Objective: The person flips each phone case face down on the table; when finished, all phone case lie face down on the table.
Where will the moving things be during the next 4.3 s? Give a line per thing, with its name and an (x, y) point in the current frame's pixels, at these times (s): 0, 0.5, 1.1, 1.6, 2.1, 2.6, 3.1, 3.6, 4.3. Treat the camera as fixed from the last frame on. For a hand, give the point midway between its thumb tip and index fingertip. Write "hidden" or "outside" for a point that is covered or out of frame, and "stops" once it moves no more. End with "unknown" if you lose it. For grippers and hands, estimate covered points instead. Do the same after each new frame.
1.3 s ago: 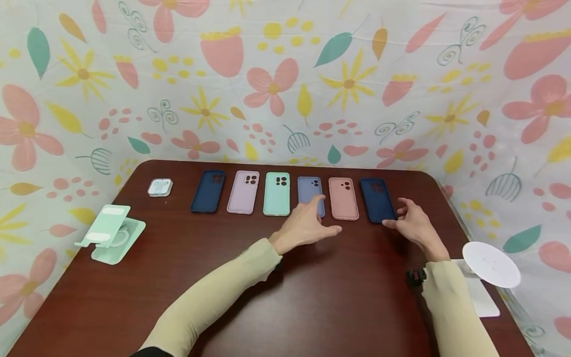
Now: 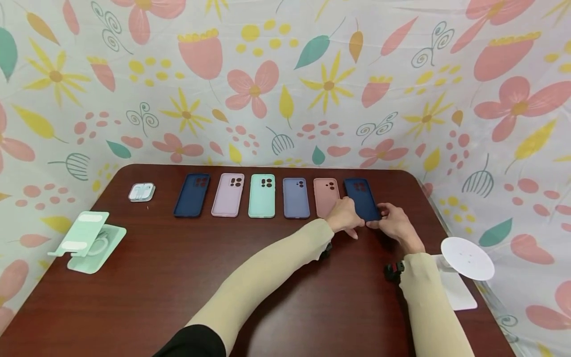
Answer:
left hand: (367, 213) (367, 219) (374, 217) (380, 207) (372, 194) (369, 190) (367, 194) (366, 201) (370, 216)

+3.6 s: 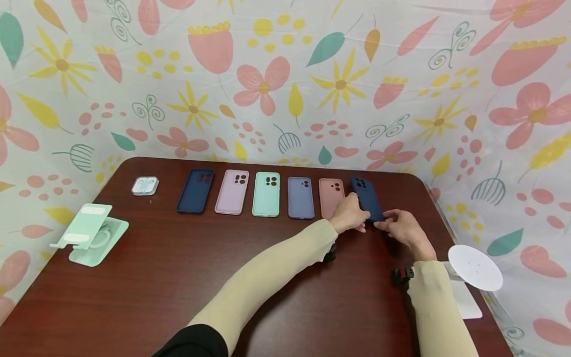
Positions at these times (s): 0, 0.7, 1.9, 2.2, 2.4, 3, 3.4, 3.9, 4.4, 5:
left hand: (372, 204) (375, 218) (338, 209) (339, 218) (339, 221) (340, 219) (352, 213) (354, 212) (349, 201) (339, 190)
right hand: (389, 220) (392, 222) (359, 209) (353, 212) (351, 213) (350, 212) (353, 209) (355, 206) (348, 207) (341, 210)

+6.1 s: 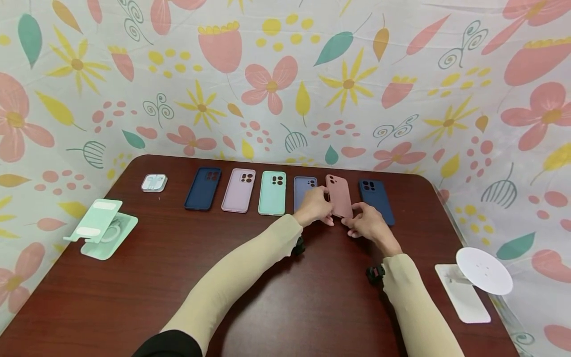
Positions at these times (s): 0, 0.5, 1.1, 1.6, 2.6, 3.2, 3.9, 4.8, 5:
left hand: (341, 198) (343, 205) (341, 205) (336, 202) (305, 203) (307, 207) (311, 198) (318, 204) (315, 198)
right hand: (356, 214) (359, 213) (359, 213) (352, 208) (324, 208) (324, 208) (323, 203) (319, 200) (316, 201)

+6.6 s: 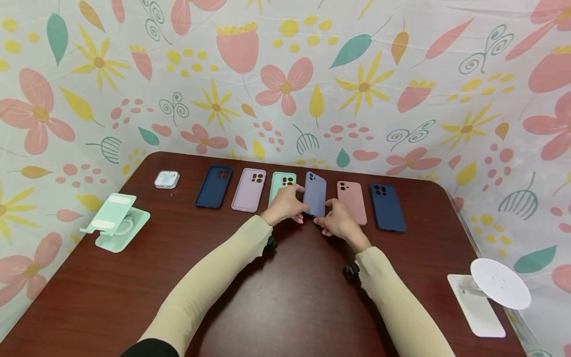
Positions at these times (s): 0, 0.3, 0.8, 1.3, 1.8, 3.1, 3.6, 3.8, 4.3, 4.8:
left hand: (317, 199) (317, 202) (318, 210) (318, 215) (307, 205) (283, 211) (288, 204) (289, 205) (280, 202) (288, 201)
right hand: (330, 211) (332, 211) (334, 211) (334, 211) (323, 206) (295, 209) (296, 205) (296, 204) (297, 211) (297, 205)

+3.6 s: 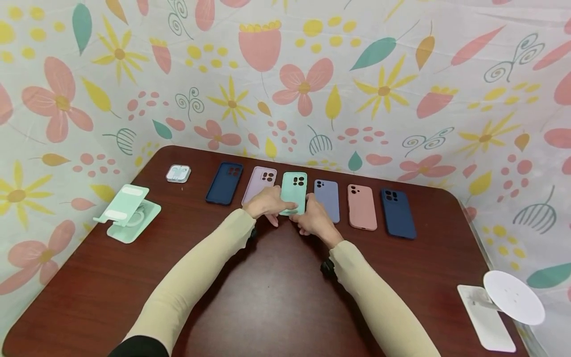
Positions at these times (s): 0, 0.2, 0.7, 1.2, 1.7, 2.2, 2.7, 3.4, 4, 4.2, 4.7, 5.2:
left hand: (299, 204) (300, 206) (290, 202) (299, 201) (303, 198) (305, 201) (299, 190) (292, 185) (291, 192) (292, 197) (293, 202) (293, 202)

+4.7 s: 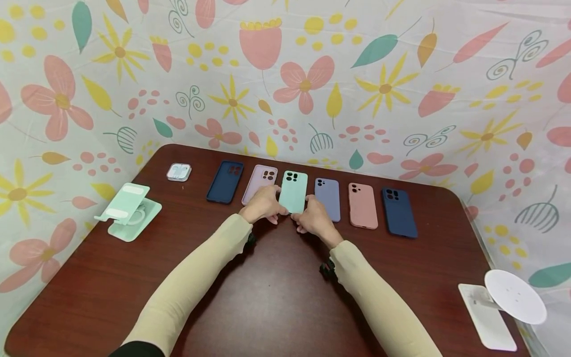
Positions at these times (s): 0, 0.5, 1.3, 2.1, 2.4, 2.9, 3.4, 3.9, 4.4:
left hand: (294, 201) (293, 201) (263, 194) (256, 193) (257, 194) (258, 195) (258, 198) (262, 195) (267, 192)
right hand: (308, 206) (309, 205) (284, 200) (269, 201) (269, 203) (271, 201) (269, 200) (271, 196) (272, 194)

